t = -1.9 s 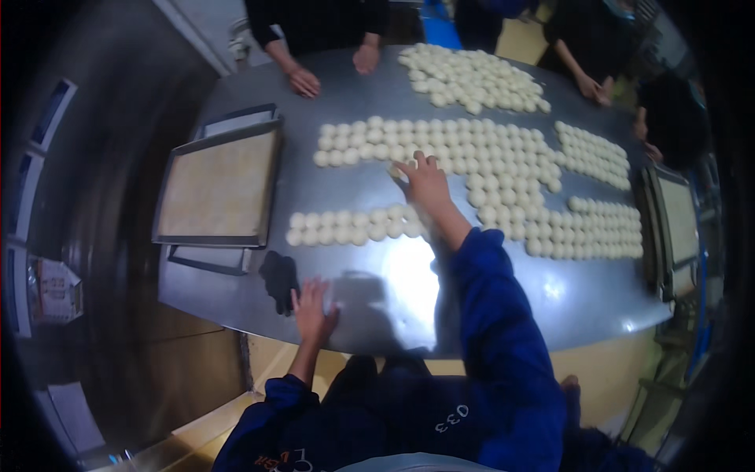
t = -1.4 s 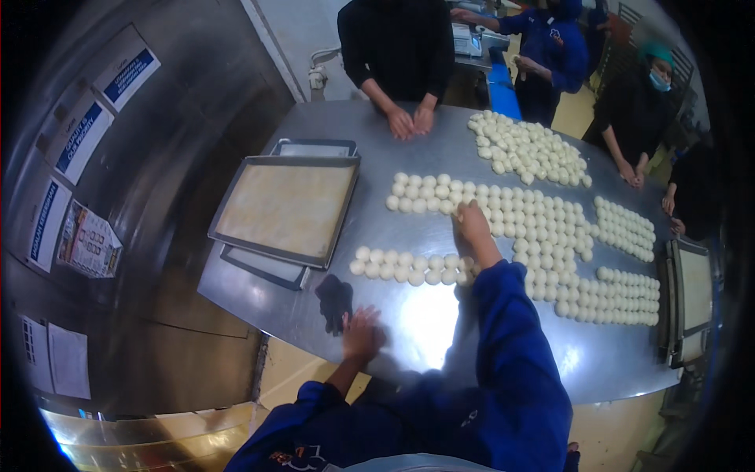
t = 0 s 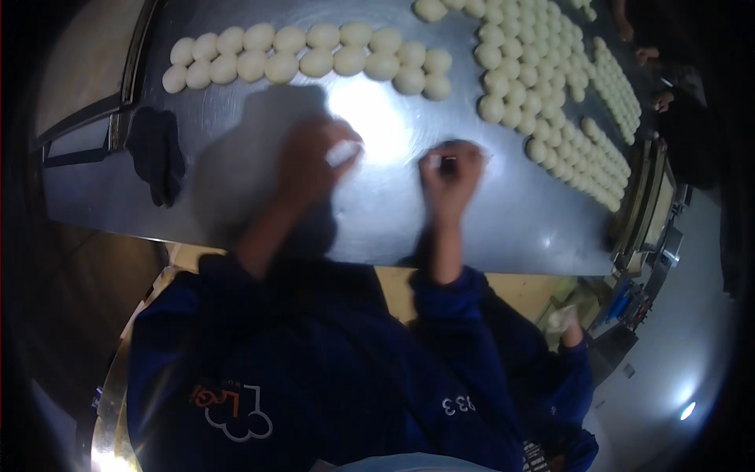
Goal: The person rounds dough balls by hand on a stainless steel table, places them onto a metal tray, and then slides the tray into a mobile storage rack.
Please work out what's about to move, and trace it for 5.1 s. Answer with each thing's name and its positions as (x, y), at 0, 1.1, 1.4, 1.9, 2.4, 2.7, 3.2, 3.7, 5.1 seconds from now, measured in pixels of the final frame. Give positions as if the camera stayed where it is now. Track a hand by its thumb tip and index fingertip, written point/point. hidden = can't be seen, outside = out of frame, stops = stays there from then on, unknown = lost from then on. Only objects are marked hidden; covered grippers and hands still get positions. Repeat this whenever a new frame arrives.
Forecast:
white dough ball: (446, 165) (403, 190) (397, 171) (434, 209) (433, 180) (368, 111) (117, 68) (116, 64) hidden
white dough ball: (330, 153) (340, 171) (350, 160) (310, 182) (315, 153) (249, 158) (55, 178) (72, 94) hidden
left hand: (355, 159)/(351, 148) (342, 157)/(343, 147) (358, 165)/(359, 155) (333, 178)/(334, 168) (328, 168)/(338, 153) (257, 176)/(261, 137) (64, 178)/(46, 163) (120, 41)/(106, 14) outside
right hand: (435, 157)/(437, 159) (398, 185)/(408, 178) (381, 169)/(387, 161) (411, 201)/(418, 196) (426, 187)/(432, 167) (367, 127)/(371, 93) (137, 74)/(127, 47) (368, 204)/(388, 189) (383, 182)/(391, 184)

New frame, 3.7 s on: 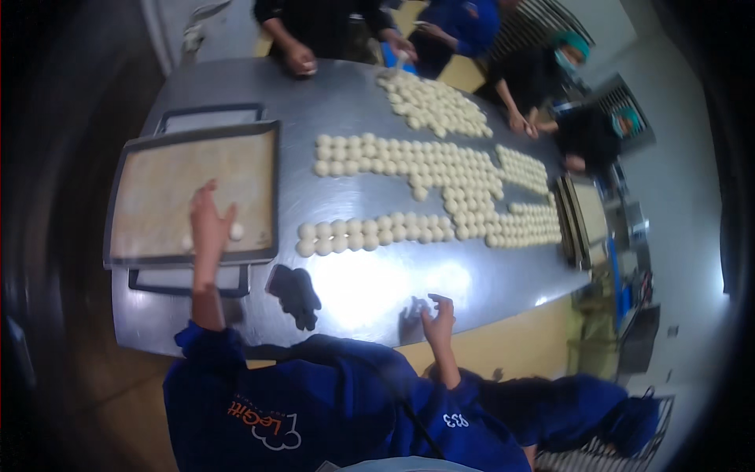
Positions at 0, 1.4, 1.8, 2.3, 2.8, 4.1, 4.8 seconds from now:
white dough ball: hidden (428, 296) (433, 289) (413, 312) (411, 296) (434, 272) (435, 305)
white dough ball: hidden hidden hidden (380, 298) (323, 259) (320, 282) (339, 307)
left hand: (237, 213)/(219, 183) (348, 188)/(343, 174) (346, 187)/(344, 173) (385, 301)/(409, 284) (332, 256)/(332, 241) (331, 277)/(326, 271) (346, 305)/(340, 296)
right hand: (422, 309)/(430, 296) (422, 296)/(427, 296) (431, 282)/(432, 282) (408, 308)/(411, 303) (405, 291)/(405, 291) (426, 275)/(434, 271) (423, 312)/(427, 308)

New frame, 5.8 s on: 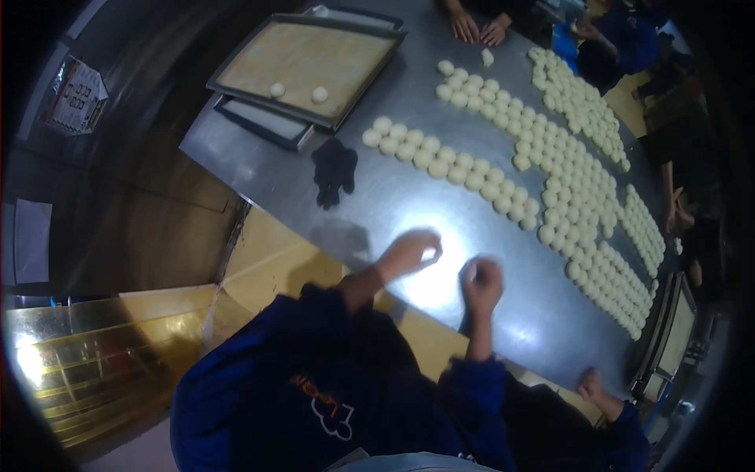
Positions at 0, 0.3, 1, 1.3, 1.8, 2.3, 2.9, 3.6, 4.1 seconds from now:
white dough ball: (475, 275) (505, 268) (515, 274) (514, 301) (498, 292) (495, 292) (370, 212) (253, 81) (250, 79)
white dough ball: (425, 251) (423, 225) (417, 224) (401, 235) (416, 240) (407, 237) (253, 181) (186, 136) (241, 82)
left hand: (434, 257)/(434, 252) (432, 231)/(431, 223) (430, 236)/(433, 229) (410, 243)/(413, 235) (408, 262)/(417, 220) (401, 252)/(409, 242) (259, 189)/(260, 166) (192, 141)/(187, 122) (240, 88)/(244, 68)
right hand: (471, 269)/(475, 269) (497, 264)/(504, 262) (505, 268)/(512, 267) (510, 290)/(514, 292) (490, 311)/(527, 288) (488, 294)/(498, 281) (371, 226)/(374, 206) (266, 90)/(271, 72) (339, 116)/(347, 108)

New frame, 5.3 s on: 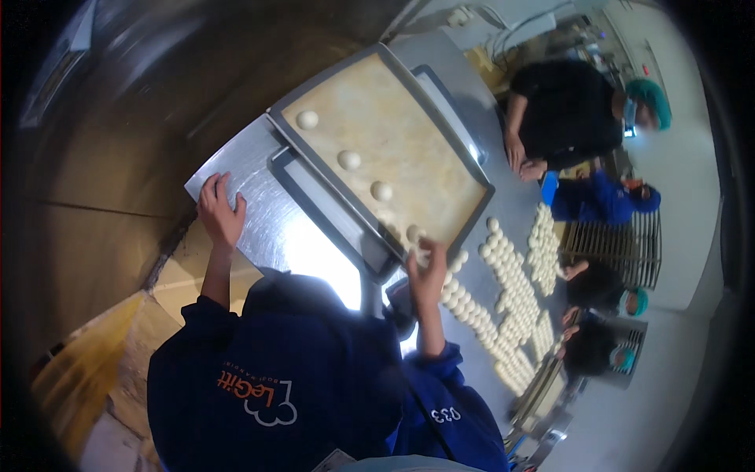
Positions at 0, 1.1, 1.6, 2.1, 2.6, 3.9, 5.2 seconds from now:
white dough ball: (415, 234) (415, 234) (415, 234) (415, 234) (418, 241) (426, 246) (426, 246)
white dough ball: (381, 190) (381, 190) (357, 166) (375, 183) (395, 204) stops
left hand: (236, 195)/(227, 174) (375, 342)/(394, 330) (353, 176)/(360, 153) (390, 212)/(406, 188) (395, 232)/(410, 218) (432, 290)/(442, 269) (426, 359)/(442, 347)
right hand: (412, 253)/(422, 240) (424, 359)/(426, 356) (425, 363)/(428, 361) (424, 362)/(427, 360) (424, 360)/(426, 359) (425, 359)/(427, 356) (435, 351)/(434, 345)

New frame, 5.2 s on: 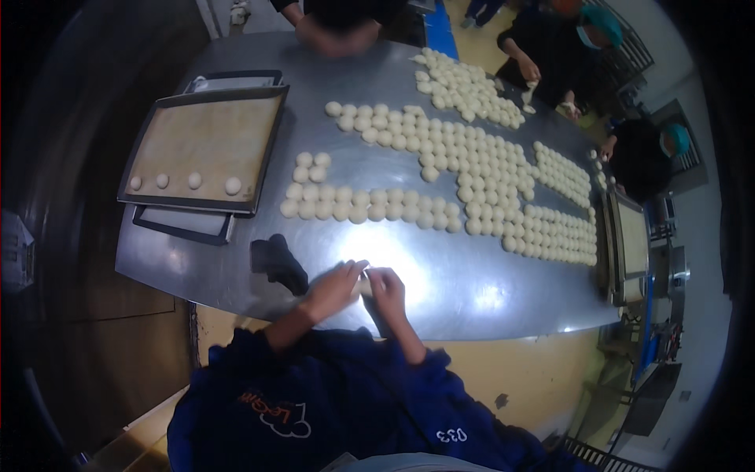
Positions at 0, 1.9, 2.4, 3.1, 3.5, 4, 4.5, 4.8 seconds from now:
white dough ball: (367, 287) (457, 294) (427, 269) (422, 283) (420, 297) (437, 293) (439, 297) (381, 284)
white dough ball: (356, 287) (354, 255) (395, 274) (389, 283) (384, 287) (376, 273) (365, 274) (312, 295)
left hand: (358, 291)/(366, 266) (361, 258)/(363, 251) (397, 280)/(398, 271) (397, 284)/(400, 278) (394, 290)/(395, 282) (378, 291)/(384, 262) (360, 290)/(360, 288) (310, 308)/(319, 289)
right hand: (373, 276)/(373, 269) (450, 285)/(456, 285) (421, 272)/(426, 270) (417, 276)/(419, 274) (413, 289)/(418, 288) (428, 305)/(451, 284) (432, 303)/(436, 295) (383, 297)/(377, 275)

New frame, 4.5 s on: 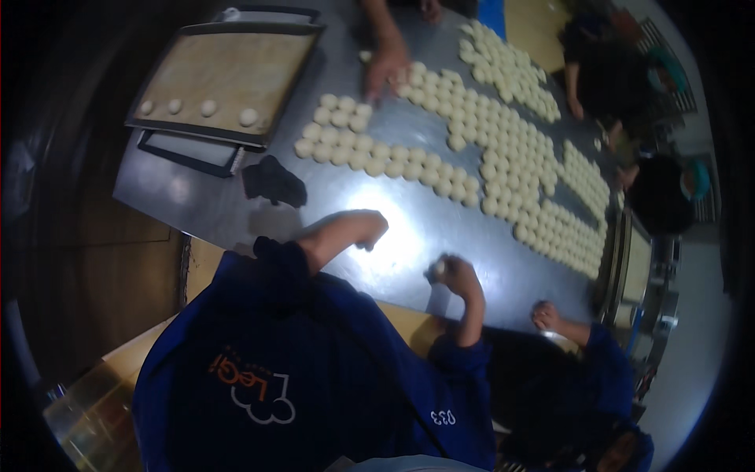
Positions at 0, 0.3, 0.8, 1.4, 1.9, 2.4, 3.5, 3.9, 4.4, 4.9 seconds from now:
white dough ball: (440, 269) (387, 243) (283, 74) (268, 77) stops
white dough ball: (370, 230) (312, 241) (155, 196) (243, 76) (229, 75) stops
white dough ball: hidden hidden hidden hidden hidden (458, 130) (436, 240) (409, 251) (444, 285) (447, 243)
white dough ball: hidden hidden hidden hidden hidden hidden (357, 221) (378, 248) (339, 237) (376, 219)
left hand: (362, 244)/(362, 243) (308, 253)/(321, 236) (158, 205)/(156, 184) (238, 85)/(244, 62) (216, 98)/(212, 52) (216, 214)/(205, 174) (372, 228)/(372, 219) (387, 251)/(386, 244) (351, 243)/(350, 239) (386, 224)/(387, 220)
right hand: (432, 274)/(437, 266) (385, 256)/(384, 233) (286, 86)/(289, 69) (305, 216)/(312, 202) (347, 209)/(357, 196) (452, 132)/(456, 131) (425, 237)/(432, 229) (398, 248)/(405, 242) (436, 271)/(441, 265) (438, 235)/(442, 236)

